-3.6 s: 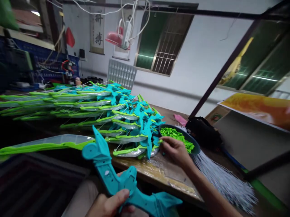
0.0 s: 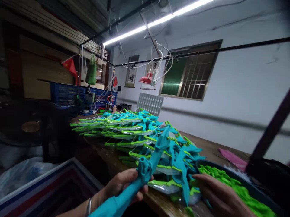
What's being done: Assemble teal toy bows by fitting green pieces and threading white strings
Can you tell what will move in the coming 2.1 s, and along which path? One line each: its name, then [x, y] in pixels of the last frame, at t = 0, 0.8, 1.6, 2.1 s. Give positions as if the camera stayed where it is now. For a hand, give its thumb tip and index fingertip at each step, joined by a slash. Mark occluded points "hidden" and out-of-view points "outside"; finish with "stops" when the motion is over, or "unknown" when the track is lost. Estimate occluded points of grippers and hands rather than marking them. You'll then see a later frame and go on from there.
teal and green toy bow: [143, 175] outside outside outside
small green plastic piece: hidden [171, 216] outside outside
left hand: [139, 172]/[149, 176] [159, 204]/outside outside outside

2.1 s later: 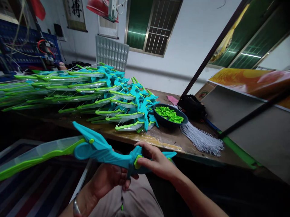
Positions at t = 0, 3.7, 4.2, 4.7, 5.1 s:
teal and green toy bow: [132, 162] hidden hidden hidden [117, 192]
white string: hidden hidden hidden [209, 139] [152, 216]
right hand: [137, 160]/[134, 148] [196, 110]/[195, 109] [192, 139]/[193, 140] [203, 137]/[200, 138] outside

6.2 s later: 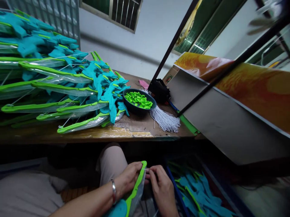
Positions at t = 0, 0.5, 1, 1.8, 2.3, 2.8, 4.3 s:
teal and green toy bow: [122, 206] [131, 198] [135, 198] outside outside outside hidden
white string: [152, 193] [143, 205] [143, 212] outside outside outside hidden
left hand: [147, 166]/[145, 168] [152, 168]/[151, 168] [156, 171]/[154, 170] [141, 156]/[138, 162] unknown

